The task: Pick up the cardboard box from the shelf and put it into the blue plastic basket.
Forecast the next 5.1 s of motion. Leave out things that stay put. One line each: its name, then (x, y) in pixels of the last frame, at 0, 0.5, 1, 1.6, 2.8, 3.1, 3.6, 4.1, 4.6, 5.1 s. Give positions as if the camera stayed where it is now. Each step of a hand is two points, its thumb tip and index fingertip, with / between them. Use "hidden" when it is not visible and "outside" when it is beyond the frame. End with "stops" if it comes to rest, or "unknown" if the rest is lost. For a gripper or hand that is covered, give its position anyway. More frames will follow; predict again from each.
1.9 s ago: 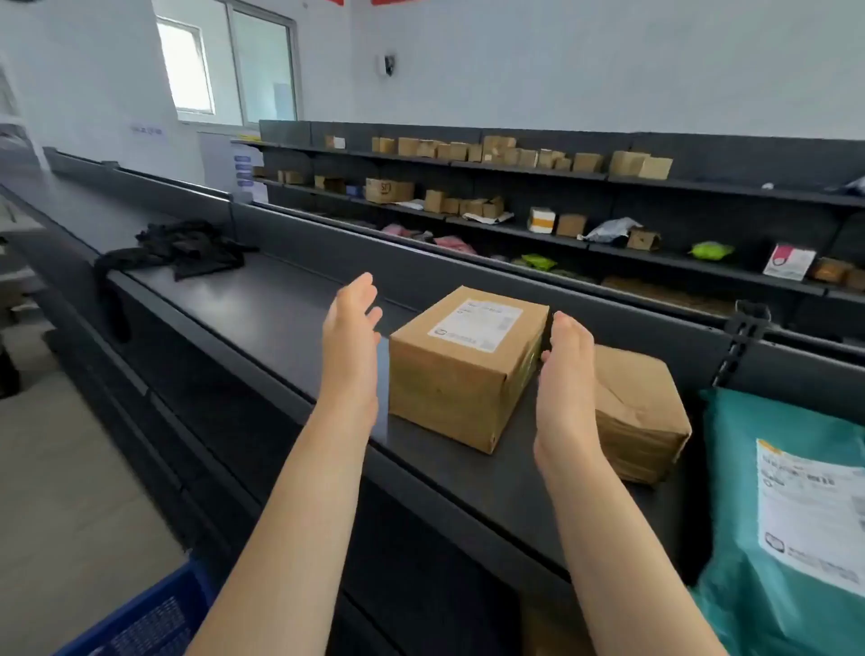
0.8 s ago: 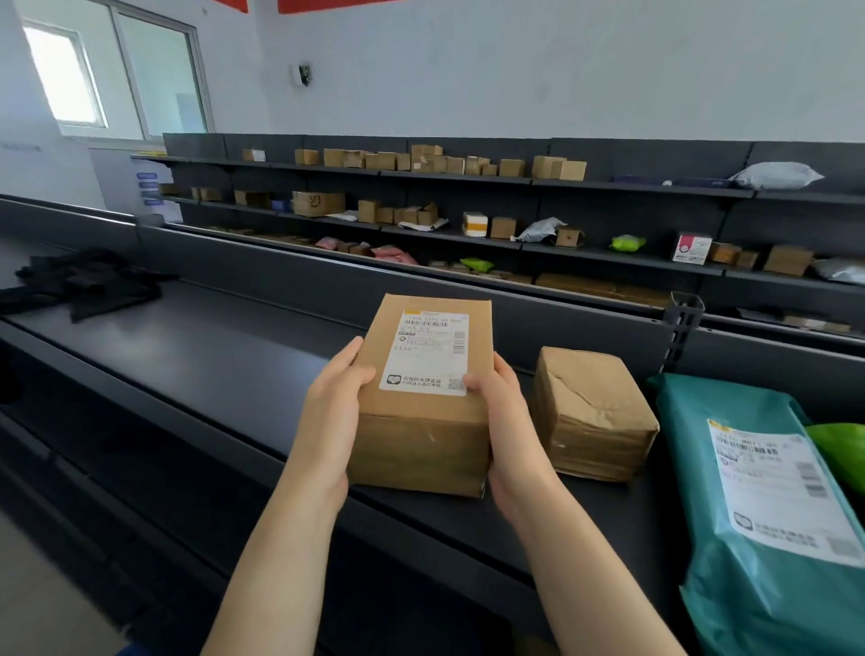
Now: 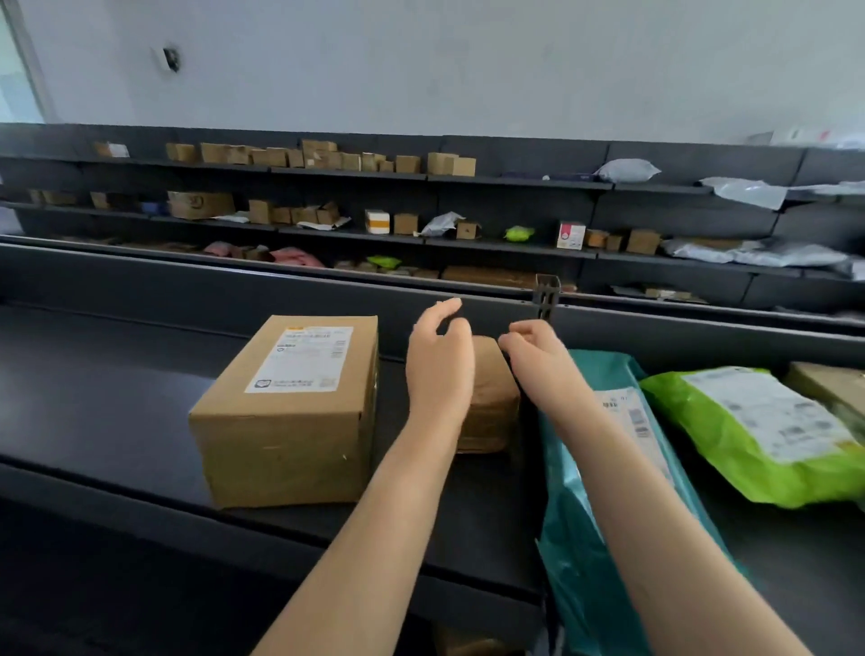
small worn cardboard box with red sticker: (487, 395) (469, 376) (477, 404) (475, 399) (478, 353) (357, 487) hidden hidden hidden outside
left hand: (461, 322)/(465, 288) (444, 348)/(432, 337) (433, 369)/(466, 385) (477, 349)/(424, 335) (451, 345)/(422, 274) (276, 543)/(224, 415) unknown
right hand: (503, 334)/(502, 324) (499, 345)/(495, 340) (503, 332)/(468, 357) (510, 343)/(494, 359) (541, 363)/(553, 283) (438, 517)/(437, 404) unknown

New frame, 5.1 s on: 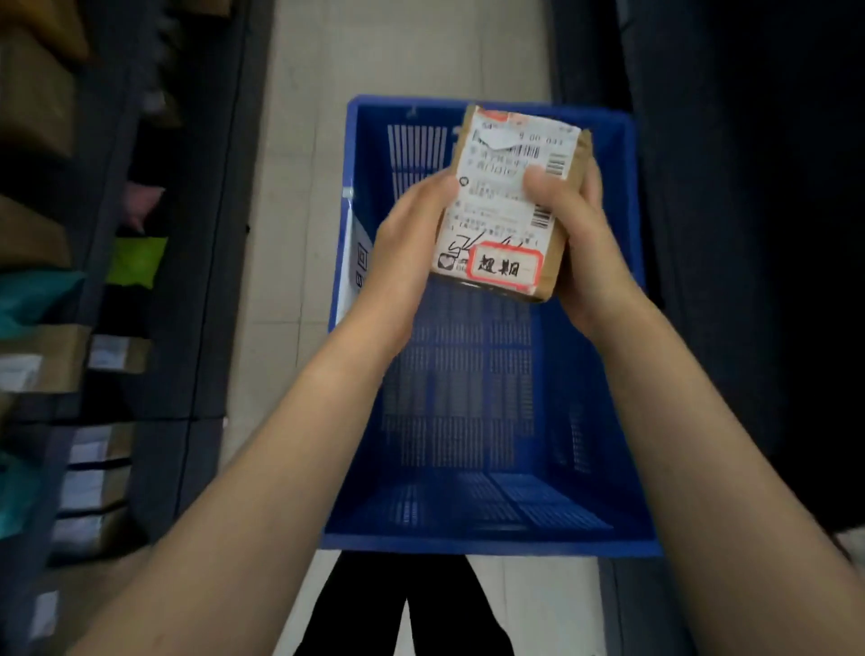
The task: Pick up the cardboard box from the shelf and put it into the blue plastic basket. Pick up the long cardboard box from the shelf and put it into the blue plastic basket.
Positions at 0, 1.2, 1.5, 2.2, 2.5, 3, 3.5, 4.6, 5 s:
small worn cardboard box with red sticker: (511, 203) (400, 419) (390, 437) hidden hidden hidden hidden hidden hidden
left hand: (450, 181)/(465, 180) (387, 405)/(392, 408) (375, 427)/(376, 424) (445, 336)/(455, 330) (526, 266)/(552, 259) unknown
right hand: (520, 186)/(543, 152) (406, 417)/(416, 401) (393, 437)/(401, 417) (470, 345)/(469, 334) (603, 300)/(597, 280) unknown

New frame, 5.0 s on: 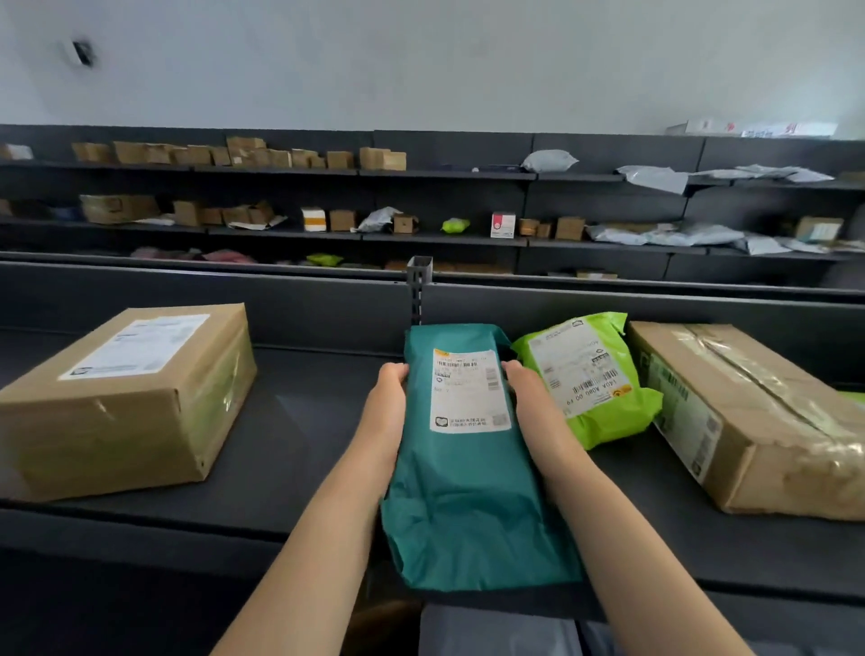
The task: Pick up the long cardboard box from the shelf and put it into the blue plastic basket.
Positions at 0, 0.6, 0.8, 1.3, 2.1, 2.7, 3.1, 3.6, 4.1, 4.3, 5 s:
teal mailer bag: (469, 446) (447, 441) (443, 457) (448, 463) stops
long taped cardboard box with blue sticker: (750, 413) (750, 413) (750, 413) (750, 413) (783, 417) (800, 406) (782, 400) (833, 397) outside outside hidden
left hand: (405, 366)/(439, 384) (397, 365)/(415, 337) (391, 388)/(377, 348) (508, 206)/(526, 206) (716, 378)/(743, 380) (774, 302)/(809, 329) (785, 342)/(711, 307) (786, 318)/(821, 332) (855, 341)/(792, 286) outside/(766, 300) unknown
right hand: (504, 368)/(478, 385) (496, 373)/(482, 347) (494, 386)/(477, 367) (732, 247)/(692, 221) (806, 390)/(788, 396) (805, 412)/(782, 406) (807, 384)/(767, 375) (857, 338)/(805, 347) outside outside unknown

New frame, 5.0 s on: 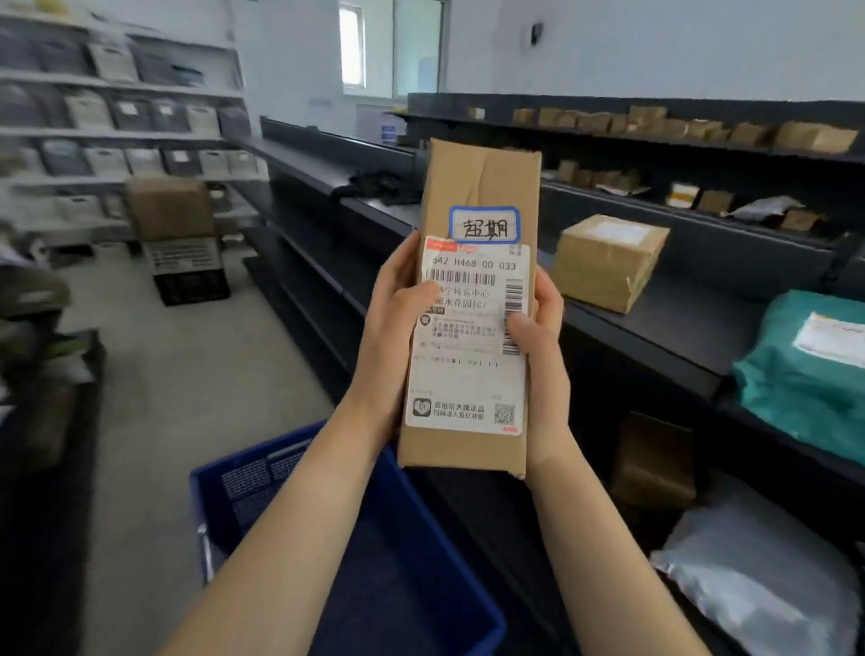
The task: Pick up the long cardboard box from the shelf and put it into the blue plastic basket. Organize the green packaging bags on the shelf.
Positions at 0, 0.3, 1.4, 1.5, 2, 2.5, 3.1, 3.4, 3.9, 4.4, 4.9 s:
long taped cardboard box with blue sticker: (472, 308) (341, 345) (343, 600) (340, 618) outside outside outside outside hidden hidden hidden
left hand: (443, 291)/(434, 251) (311, 337)/(306, 311) (327, 596)/(325, 583) (325, 618)/(323, 604) (315, 653)/(315, 650) outside/(270, 652) (267, 646)/(261, 637) (289, 585)/(293, 573) (315, 502)/(335, 490) (410, 412)/(444, 400) (749, 352)/(822, 339)
right hand: (493, 315)/(509, 265) (357, 346)/(360, 314) (351, 593)/(351, 574) (347, 611)/(347, 594) (336, 650)/(337, 634) outside/(293, 653) (299, 641)/(302, 627) (327, 567)/(330, 557) (396, 492)/(378, 486) (505, 429)/(477, 418) outside

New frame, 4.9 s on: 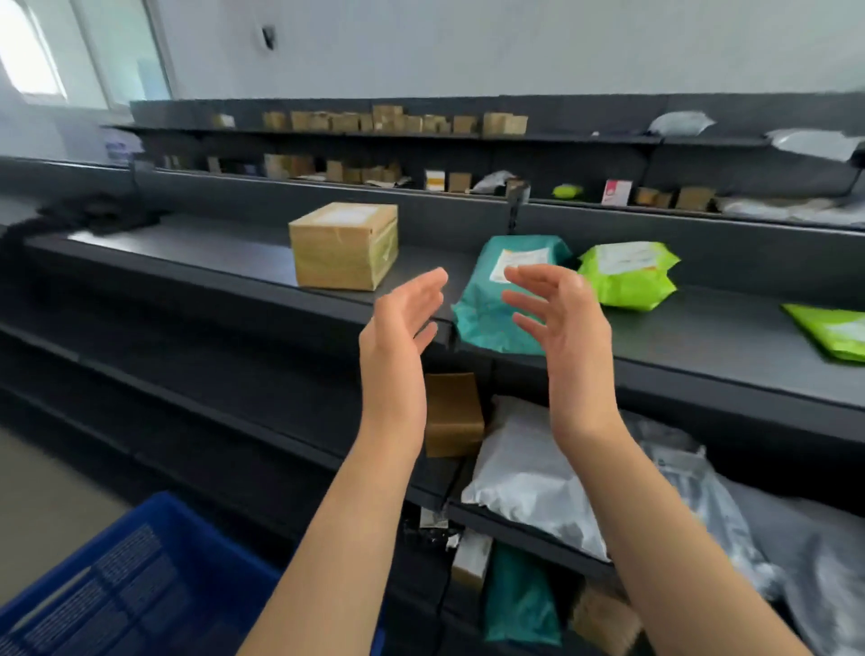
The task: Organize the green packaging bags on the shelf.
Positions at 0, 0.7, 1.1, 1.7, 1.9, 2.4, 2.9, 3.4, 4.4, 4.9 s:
flat green mailer bag with white label: (834, 330) (834, 330) (834, 330) outside outside outside outside stops
left hand: (398, 295)/(449, 269) (801, 229)/outside (811, 242)/(858, 251) (856, 305)/(859, 309) outside (835, 312)/(799, 297) outside outside outside outside
right hand: (562, 278)/(515, 274) outside outside outside outside outside outside outside outside outside

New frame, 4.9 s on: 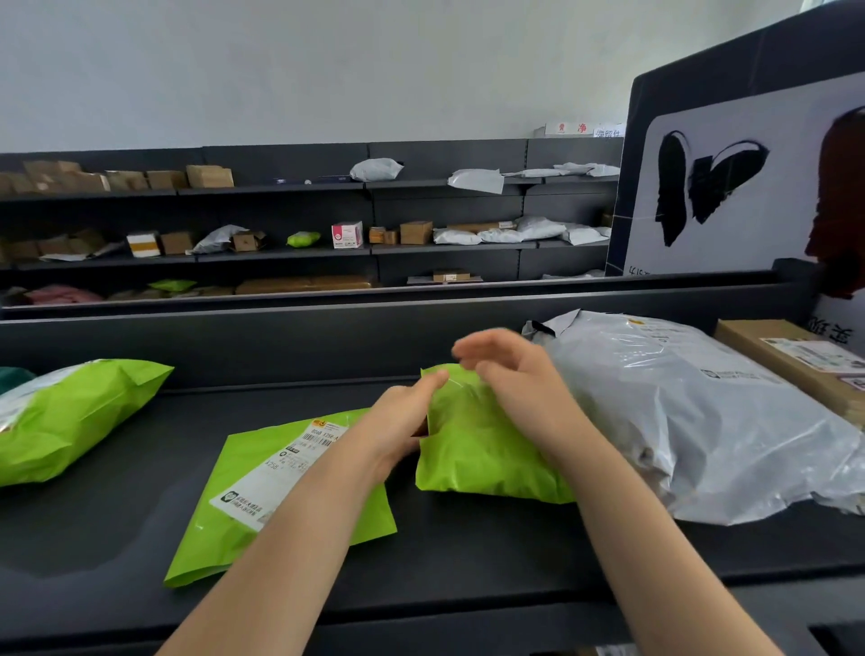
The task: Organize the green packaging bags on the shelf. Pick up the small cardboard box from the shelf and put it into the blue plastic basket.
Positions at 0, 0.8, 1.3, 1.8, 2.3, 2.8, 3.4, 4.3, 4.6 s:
puffy plain green mailer bag: (484, 440) (463, 433) (481, 432) (481, 432) (481, 432) (481, 432) (481, 432) hidden hidden
small cardboard box with striped tape: (800, 365) (800, 365) (800, 365) (800, 365) (842, 408) (836, 379) outside hidden hidden
left hand: (447, 370)/(452, 397) (439, 394)/(420, 384) (544, 308)/(564, 292) (636, 283)/(642, 270) (856, 307)/(789, 316) (821, 323)/(827, 325) outside unknown
right hand: (485, 372)/(456, 353) (489, 403)/(500, 359) (729, 307)/(714, 263) outside outside/(864, 315) outside/(851, 319) outside unknown

